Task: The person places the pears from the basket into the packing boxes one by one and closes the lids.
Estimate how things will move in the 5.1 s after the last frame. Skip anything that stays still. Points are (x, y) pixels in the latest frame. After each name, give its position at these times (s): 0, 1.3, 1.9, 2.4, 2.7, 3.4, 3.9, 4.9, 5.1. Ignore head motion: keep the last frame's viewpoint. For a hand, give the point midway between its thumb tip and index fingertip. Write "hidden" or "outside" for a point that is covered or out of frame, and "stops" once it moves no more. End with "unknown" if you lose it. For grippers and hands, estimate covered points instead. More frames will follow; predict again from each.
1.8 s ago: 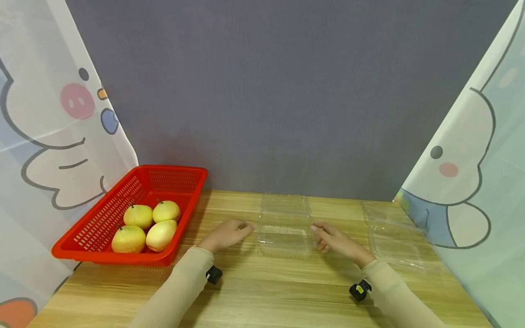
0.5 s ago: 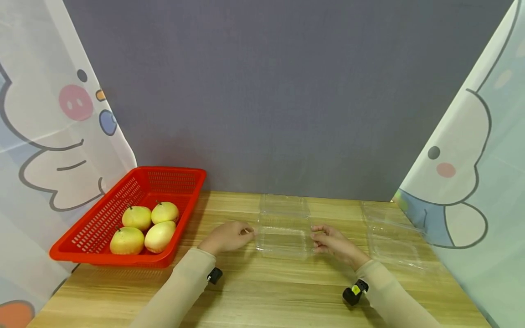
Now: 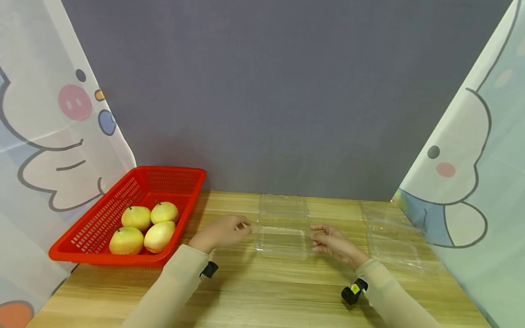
left hand: (251, 231) (199, 210) (178, 219) (165, 228) (160, 233) (159, 233) (163, 235) stops

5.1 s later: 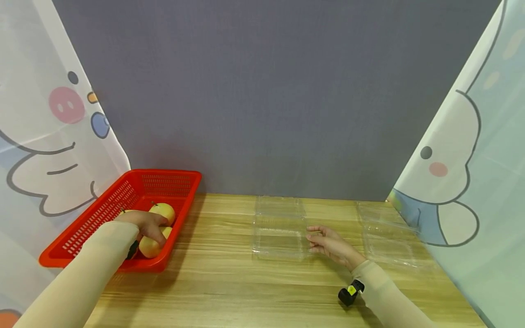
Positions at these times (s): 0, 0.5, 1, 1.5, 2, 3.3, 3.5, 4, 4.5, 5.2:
yellow pear: (154, 242) (152, 236) (149, 225) (157, 214) (173, 211) (231, 213) (241, 214) (265, 224) (276, 230) (287, 230)
left hand: (158, 241) (156, 234) (155, 223) (163, 214) (178, 213) (238, 215) (248, 214) (273, 221) (284, 224) (294, 224)

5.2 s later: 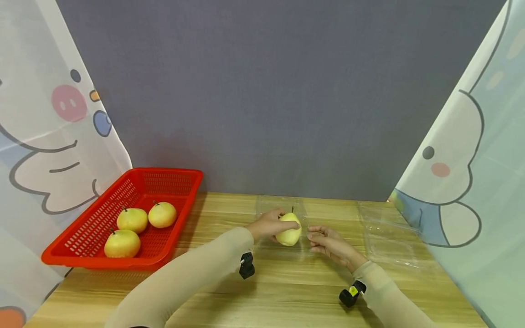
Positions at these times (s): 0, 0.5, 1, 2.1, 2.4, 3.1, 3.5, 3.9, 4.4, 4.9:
yellow pear: (288, 230) (292, 235) (293, 238) stops
left hand: (295, 223) (299, 232) (301, 240) (301, 239) (301, 237) (288, 225) (282, 217) (274, 214) (247, 205) (202, 195)

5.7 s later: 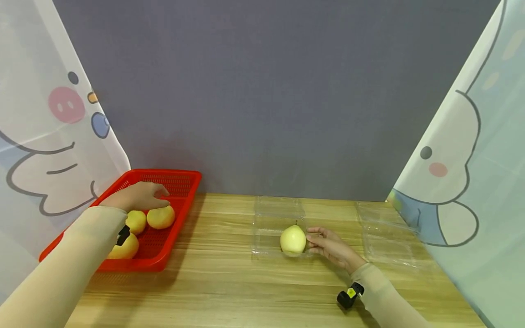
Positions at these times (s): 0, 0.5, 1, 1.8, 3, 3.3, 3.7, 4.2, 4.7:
yellow pear: (161, 216) (161, 216) (162, 216) (167, 214) (163, 210) (162, 202) (164, 198) (166, 192) (179, 190)
left hand: (162, 203) (161, 213) (155, 216) (165, 215) (157, 212) (159, 208) (160, 198) (163, 189) (177, 188)

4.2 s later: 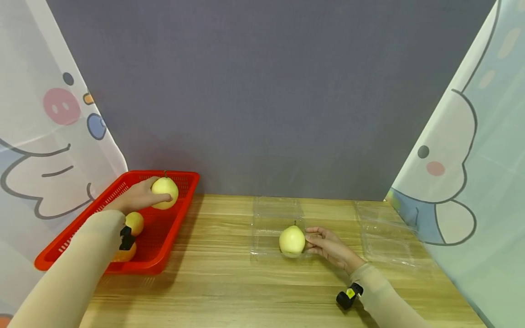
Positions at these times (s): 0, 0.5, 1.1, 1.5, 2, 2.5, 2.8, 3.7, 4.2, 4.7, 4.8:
yellow pear: (164, 193) (177, 191) (192, 192) (204, 195) (217, 198) (229, 204) (237, 208) (263, 223) (266, 228) (268, 233) (268, 233)
left hand: (161, 190) (175, 189) (191, 190) (204, 194) (220, 197) (232, 202) (240, 207) (267, 222) (271, 227) (272, 234) (273, 235)

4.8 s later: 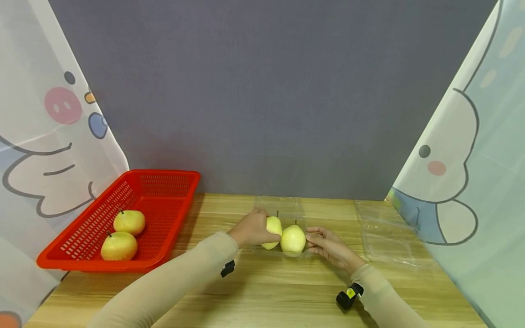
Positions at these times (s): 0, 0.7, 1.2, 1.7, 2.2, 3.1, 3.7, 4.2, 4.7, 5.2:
left hand: (273, 234) (272, 236) (271, 237) (272, 234) (270, 222) (254, 208) (252, 211) (255, 212) (255, 209) (257, 207)

